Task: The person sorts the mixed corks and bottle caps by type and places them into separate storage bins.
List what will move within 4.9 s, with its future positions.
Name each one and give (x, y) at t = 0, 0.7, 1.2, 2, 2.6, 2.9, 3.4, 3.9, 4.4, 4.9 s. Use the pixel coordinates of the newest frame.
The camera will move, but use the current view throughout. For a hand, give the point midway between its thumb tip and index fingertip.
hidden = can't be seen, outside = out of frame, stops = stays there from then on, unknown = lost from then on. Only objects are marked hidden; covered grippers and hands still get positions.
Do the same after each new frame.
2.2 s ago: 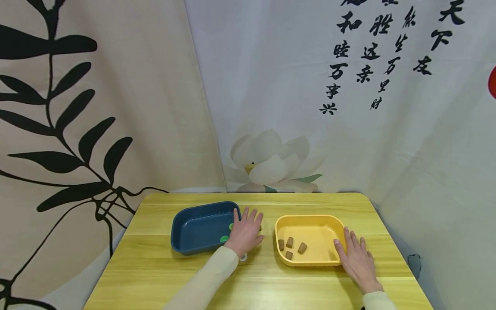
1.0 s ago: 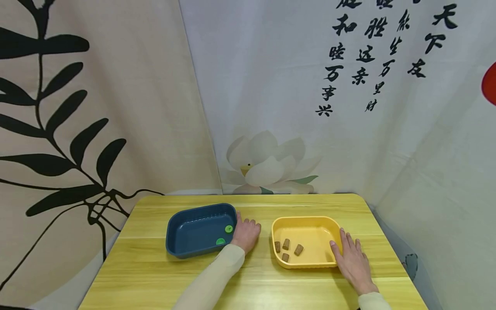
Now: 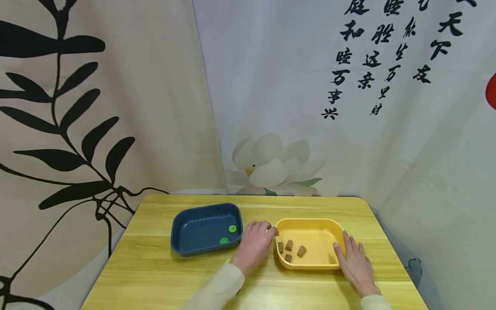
brown cork: (276, 232) (308, 246) (316, 251) (309, 259) stops
left hand: (269, 234) (303, 247) (310, 251) (304, 250) (276, 260) (256, 261) (232, 264) (227, 264) (225, 268) (220, 262)

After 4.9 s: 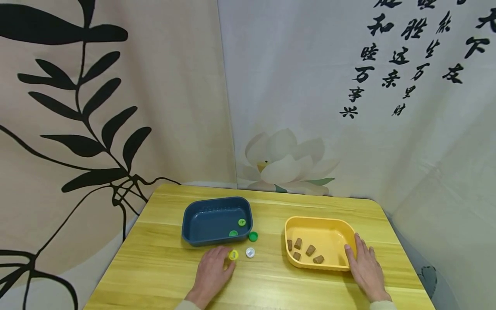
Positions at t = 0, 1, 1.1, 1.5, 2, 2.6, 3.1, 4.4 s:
yellow bottle cap: (233, 255) (219, 220) (219, 217) (220, 216) (222, 224) stops
left hand: (229, 256) (215, 220) (215, 217) (217, 215) (218, 221) (224, 219) (235, 226) (256, 257)

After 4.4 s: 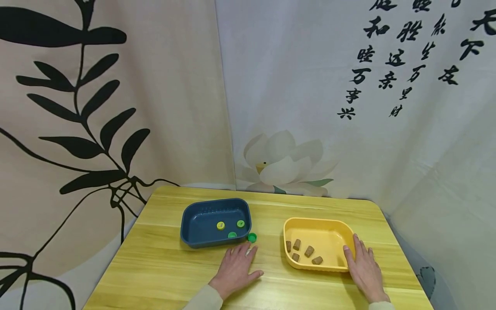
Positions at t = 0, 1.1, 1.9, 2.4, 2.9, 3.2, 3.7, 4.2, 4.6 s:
white bottle cap: (249, 251) (251, 260) (246, 245) (233, 233) (215, 220) (209, 215) (209, 219) (209, 226) (208, 226)
left hand: (254, 258) (245, 258) (244, 245) (230, 233) (212, 220) (206, 216) (205, 218) (207, 220) (218, 215)

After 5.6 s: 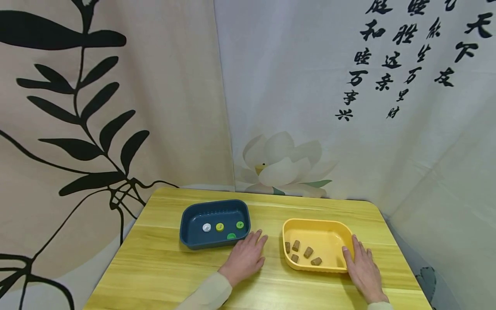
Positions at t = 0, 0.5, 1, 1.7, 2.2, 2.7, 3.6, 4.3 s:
green bottle cap: (251, 240) (251, 243) (251, 246) (250, 253) (254, 259) (252, 256) (227, 232) (208, 227)
left hand: (260, 246) (260, 249) (261, 254) (258, 259) (249, 260) (248, 255) (224, 232) (204, 226)

